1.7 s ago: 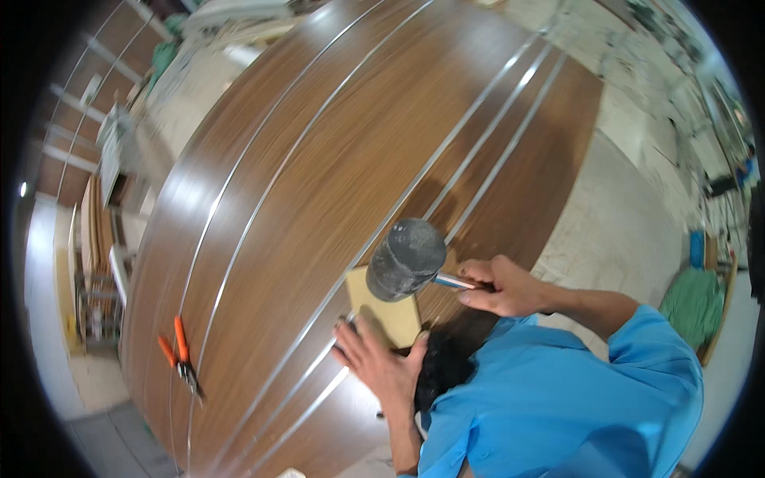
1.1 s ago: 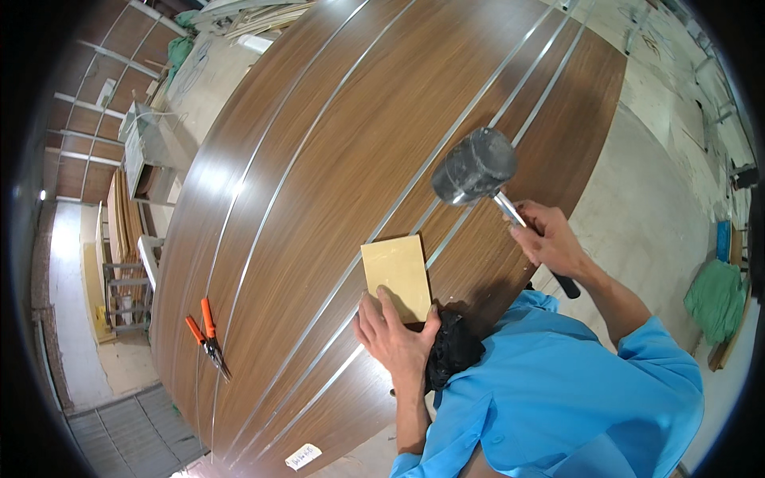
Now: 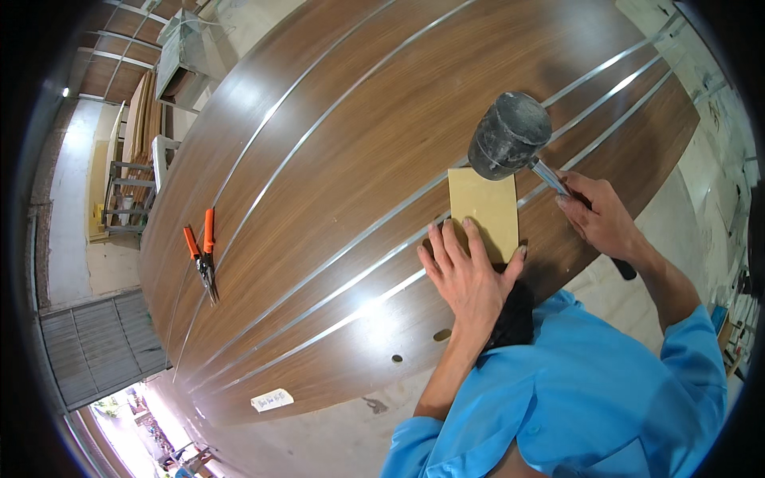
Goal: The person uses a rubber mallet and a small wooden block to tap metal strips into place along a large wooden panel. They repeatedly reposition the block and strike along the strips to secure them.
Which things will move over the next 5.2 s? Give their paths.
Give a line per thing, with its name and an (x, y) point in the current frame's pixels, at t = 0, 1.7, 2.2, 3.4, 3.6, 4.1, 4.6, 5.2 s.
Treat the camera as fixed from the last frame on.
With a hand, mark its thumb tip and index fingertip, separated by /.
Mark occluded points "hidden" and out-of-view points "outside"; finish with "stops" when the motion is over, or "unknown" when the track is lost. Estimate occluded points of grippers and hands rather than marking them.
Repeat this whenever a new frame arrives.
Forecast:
black rubber mallet: (518, 145) (307, 95) (328, 193) (509, 43) (503, 111) (521, 92) (540, 55) (564, 44)
small tan wooden block: (484, 214) (362, 255) (391, 244) (473, 171) (482, 167) (506, 155) (524, 135) (552, 114)
left hand: (518, 254)/(465, 225) (413, 275)/(367, 269) (443, 260)/(400, 251) (514, 205)/(486, 183) (522, 199)/(495, 179) (543, 186)/(517, 171) (555, 164)/(538, 148) (589, 150)/(565, 139)
right hand: (560, 201)/(550, 182) (427, 194)/(382, 130) (420, 225)/(368, 190) (577, 142)/(559, 95) (559, 156)/(536, 119) (578, 144)/(560, 126) (598, 106)/(573, 78) (604, 88)/(584, 69)

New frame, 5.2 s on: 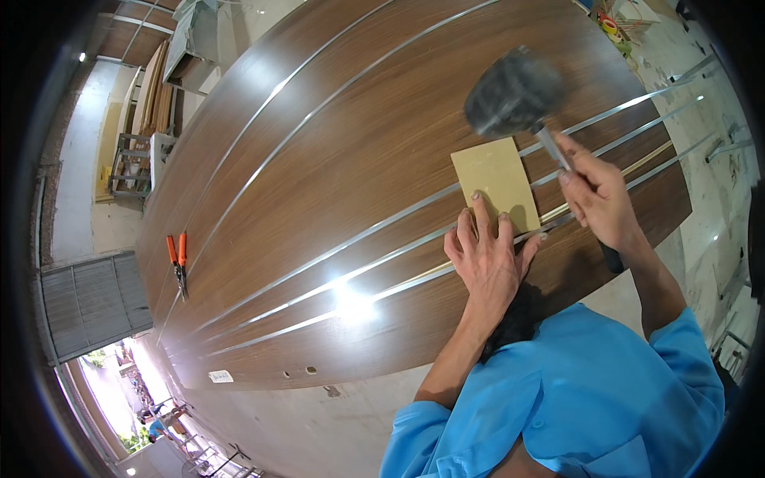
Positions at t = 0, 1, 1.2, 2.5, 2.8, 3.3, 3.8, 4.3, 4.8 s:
black rubber mallet: (524, 104) (595, 178) (599, 172) (562, 159) (570, 190) (647, 162) (659, 173) (689, 153) (699, 163)
small tan wooden block: (495, 188) (445, 164) (406, 265) (478, 262) (525, 250) (565, 225) (588, 209) (629, 177) (447, 133)
left hand: (531, 236)/(500, 221) (449, 197)/(402, 156) (405, 294)/(361, 259) (455, 298)/(449, 258) (500, 285)/(495, 243) (529, 270)/(527, 228) (553, 250)/(553, 210) (598, 215)/(603, 174) (431, 173)/(396, 146)
right hand: (563, 174)/(546, 140) (591, 251)/(595, 208) (603, 248)/(603, 208) (597, 266)/(589, 240) (607, 258)/(596, 215) (660, 239)/(656, 216) (658, 257)/(664, 216) (686, 216)/(680, 211) (691, 215)/(693, 194)

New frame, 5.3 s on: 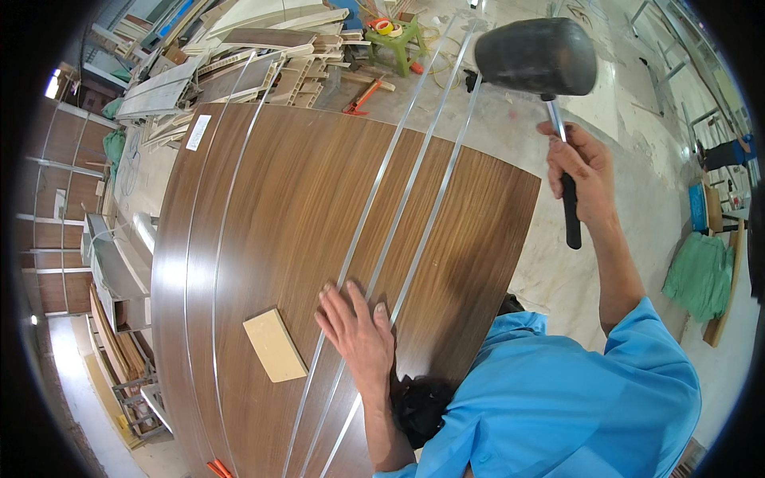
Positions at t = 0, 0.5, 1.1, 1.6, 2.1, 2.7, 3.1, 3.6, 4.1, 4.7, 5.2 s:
black rubber mallet: (541, 72) (523, 101) (465, 140) (456, 130) (507, 122) (248, 229) (242, 387) outside stops
black cloth: (421, 406) (421, 406) (421, 406) (421, 406) (421, 406) (383, 355) (293, 455) (293, 455) (293, 455) (293, 455) hidden
left hand: (377, 306)/(352, 284) (433, 187)/(417, 166) (456, 194)/(452, 172) (446, 194)/(440, 174) (439, 224)/(432, 211) (391, 330)/(367, 337) (417, 462)/(407, 464) outside outside outside outside
right hand: (549, 136)/(537, 124) (527, 145)/(533, 147) (487, 177)/(495, 172) (467, 170)/(484, 168) (507, 153)/(499, 161) (360, 96)/(366, 101) (287, 229)/(283, 210) (315, 475)/(278, 459) outside unknown

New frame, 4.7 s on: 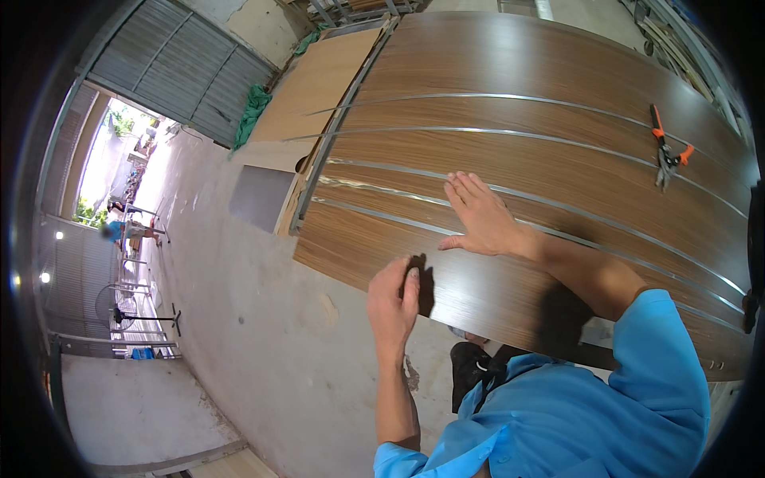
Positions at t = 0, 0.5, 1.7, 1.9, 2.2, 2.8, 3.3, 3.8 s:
left hand: (412, 274)/(405, 259) (343, 181)/(344, 185) (363, 174)/(365, 178) (358, 168)/(366, 175) (351, 166)/(368, 170) (355, 188)/(363, 183) (356, 191)/(365, 183) (345, 179)/(345, 176)

